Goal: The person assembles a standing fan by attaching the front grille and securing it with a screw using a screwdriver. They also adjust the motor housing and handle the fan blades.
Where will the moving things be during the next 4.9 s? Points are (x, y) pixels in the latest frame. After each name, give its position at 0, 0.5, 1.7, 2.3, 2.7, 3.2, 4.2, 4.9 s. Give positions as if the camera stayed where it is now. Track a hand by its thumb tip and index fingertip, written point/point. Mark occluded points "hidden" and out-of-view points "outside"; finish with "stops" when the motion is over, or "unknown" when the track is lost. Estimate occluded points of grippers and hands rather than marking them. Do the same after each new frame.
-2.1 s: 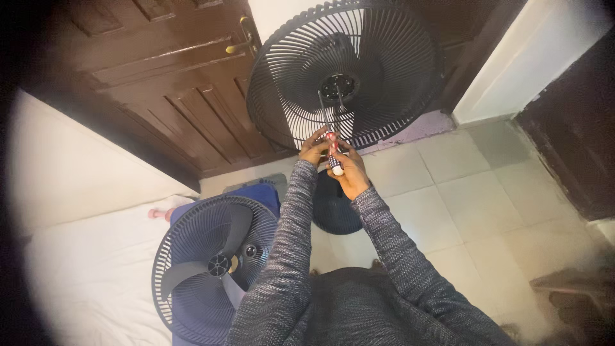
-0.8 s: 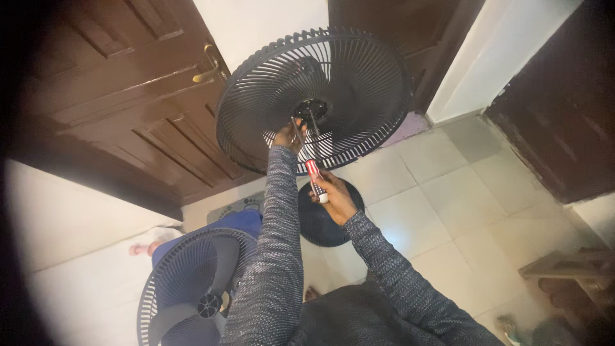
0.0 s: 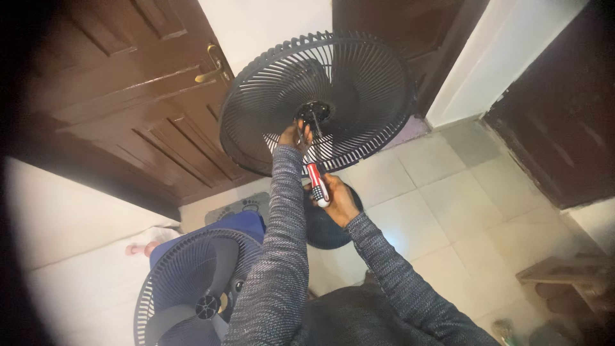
flag-patterned screwdriver: (311, 166) (312, 165) (319, 188) (260, 216) (242, 257) (251, 268) (251, 266) (258, 239)
left hand: (295, 123)/(301, 122) (291, 125)/(297, 122) (284, 146)/(293, 147) (259, 230)/(259, 228) (239, 275)/(240, 271) (250, 292)/(253, 284) (254, 284)/(253, 278) (235, 206)/(248, 196)
right hand: (326, 175)/(313, 180) (320, 178)/(318, 172) (321, 203)/(322, 195) (252, 226)/(251, 223) (235, 271)/(237, 270) (247, 279)/(249, 279) (248, 275)/(248, 275) (257, 240)/(251, 236)

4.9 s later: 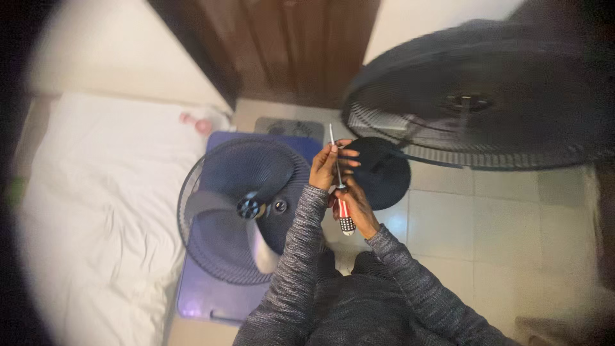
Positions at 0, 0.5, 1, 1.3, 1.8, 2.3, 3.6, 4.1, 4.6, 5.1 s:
flag-patterned screwdriver: (341, 190) (437, 173) (449, 172) (449, 169) (450, 166) (450, 161) (455, 149) (456, 147) (455, 145) (457, 138)
left hand: (335, 146)/(348, 141) (443, 125)/(437, 108) (463, 122)/(451, 98) (463, 121)/(454, 97) (462, 119)/(451, 96) (461, 113)/(448, 93) (463, 102)/(450, 78) (466, 101)/(452, 80) (460, 99)/(450, 81) (462, 92)/(454, 75)
right hand: (341, 191)/(334, 183) (454, 190)/(449, 166) (460, 188)/(462, 163) (461, 186)/(462, 161) (466, 185)/(465, 160) (472, 181)/(465, 156) (478, 171)/(471, 146) (478, 172)/(472, 144) (486, 169)/(473, 143) (485, 164)/(476, 138)

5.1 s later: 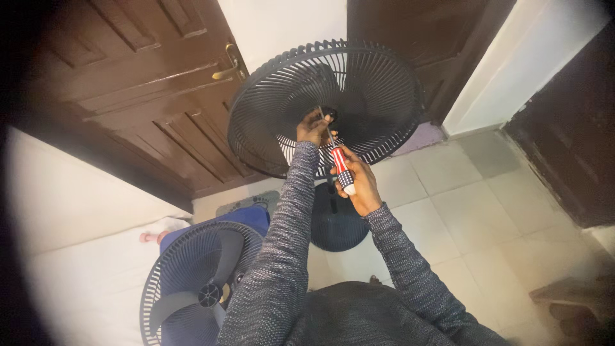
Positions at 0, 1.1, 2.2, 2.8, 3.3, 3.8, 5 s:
left hand: (327, 120)/(319, 110) (330, 116)/(317, 108) (322, 118)/(321, 108) (325, 114)/(322, 105) (332, 117)/(334, 112) (329, 126)/(338, 124) (331, 138)/(338, 134)

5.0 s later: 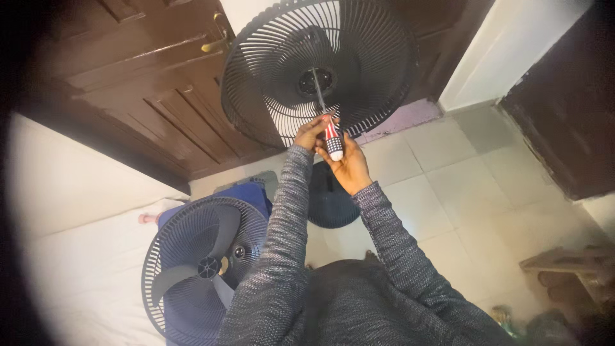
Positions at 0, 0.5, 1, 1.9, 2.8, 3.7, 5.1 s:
flag-patterned screwdriver: (328, 121) (331, 120) (334, 118) (332, 123) (334, 119) (333, 121) (341, 138)
black rear fan grille: (318, 77) (318, 77) (318, 77) (318, 77) (318, 77) (318, 77) (320, 96)
left hand: (326, 118)/(334, 114) (330, 119)/(335, 114) (336, 118)/(336, 109) (328, 119)/(331, 109) (329, 117)/(331, 108) (331, 120)/(330, 112) (306, 101)/(311, 105)
right hand: (346, 136)/(332, 135) (346, 138)/(337, 130) (333, 134)/(337, 122) (343, 138)/(341, 132) (334, 137)/(342, 130) (328, 138)/(339, 125) (351, 156)/(349, 144)

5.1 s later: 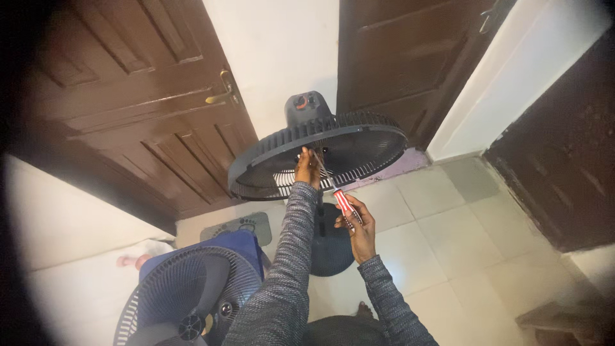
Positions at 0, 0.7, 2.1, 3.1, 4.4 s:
flag-patterned screwdriver: (337, 191) (337, 197) (346, 96) (348, 96) (364, 133)
black rear fan grille: (318, 154) (304, 154) (318, 159) stops
left hand: (304, 150)/(308, 153) (301, 142)/(304, 151) (307, 154)/(308, 155) (306, 165)/(308, 161) (307, 172)/(308, 167)
right hand: (347, 210)/(344, 197) (346, 214)/(344, 198) (335, 105)/(341, 99) (337, 113)/(338, 96) (347, 140)/(361, 113)

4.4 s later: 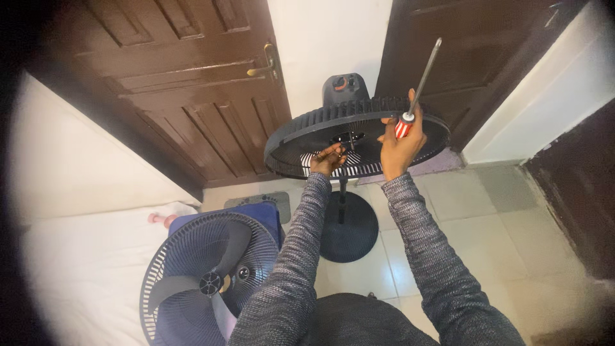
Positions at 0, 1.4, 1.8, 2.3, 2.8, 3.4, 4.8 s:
flag-patterned screwdriver: (410, 111) (293, 244) (281, 252) (276, 253) (283, 257) (281, 259) (266, 268)
black rear fan grille: (354, 139) (374, 150) stops
left hand: (338, 151)/(339, 147) (273, 260)/(271, 255) (264, 270)/(261, 270) (263, 270)/(259, 269) (272, 268)/(271, 267) (276, 277)/(269, 269) (274, 246)/(268, 235)
right hand: (391, 117)/(411, 91) (274, 258)/(272, 256) (266, 266)/(266, 266) (263, 264)/(263, 264) (269, 263)/(273, 264) (272, 271)/(276, 256) (269, 242)/(270, 233)

